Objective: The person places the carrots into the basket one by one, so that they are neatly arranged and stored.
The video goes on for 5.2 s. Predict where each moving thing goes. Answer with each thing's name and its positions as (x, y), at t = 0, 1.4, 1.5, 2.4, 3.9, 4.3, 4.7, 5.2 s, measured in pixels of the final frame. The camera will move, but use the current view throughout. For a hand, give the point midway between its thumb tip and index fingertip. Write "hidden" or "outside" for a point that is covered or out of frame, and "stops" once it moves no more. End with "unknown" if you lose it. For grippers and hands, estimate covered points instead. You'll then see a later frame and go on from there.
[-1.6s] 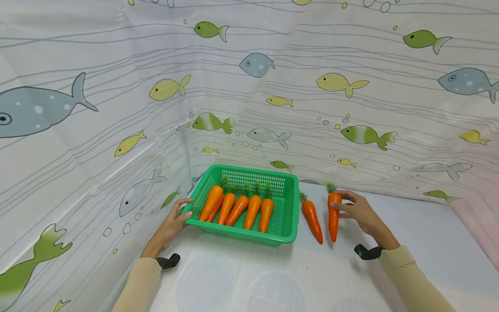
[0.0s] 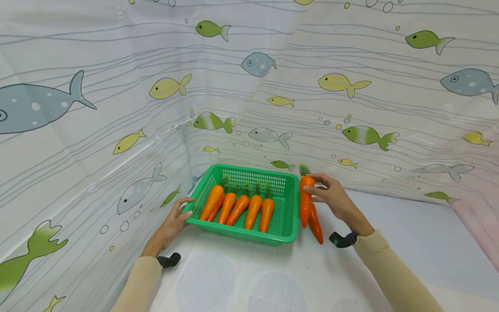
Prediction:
orange carrot with green top: (306, 199) (257, 194) (256, 194) (234, 199) (221, 203) stops
right hand: (302, 182) (253, 178) (251, 178) (232, 185) (239, 179) (265, 178) (293, 187) (307, 201)

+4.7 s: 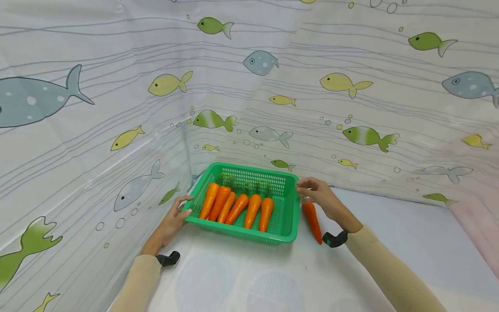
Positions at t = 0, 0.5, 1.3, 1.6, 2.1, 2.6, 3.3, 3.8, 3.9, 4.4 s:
orange carrot with green top: (313, 221) (313, 221) (321, 218) (322, 218) (322, 219) (325, 213) (323, 207) (318, 196) (313, 193) (294, 181)
right hand: (294, 187) (307, 201) (304, 204) (304, 207) (306, 207) (311, 199) (308, 188) (300, 180) (297, 179) (278, 176)

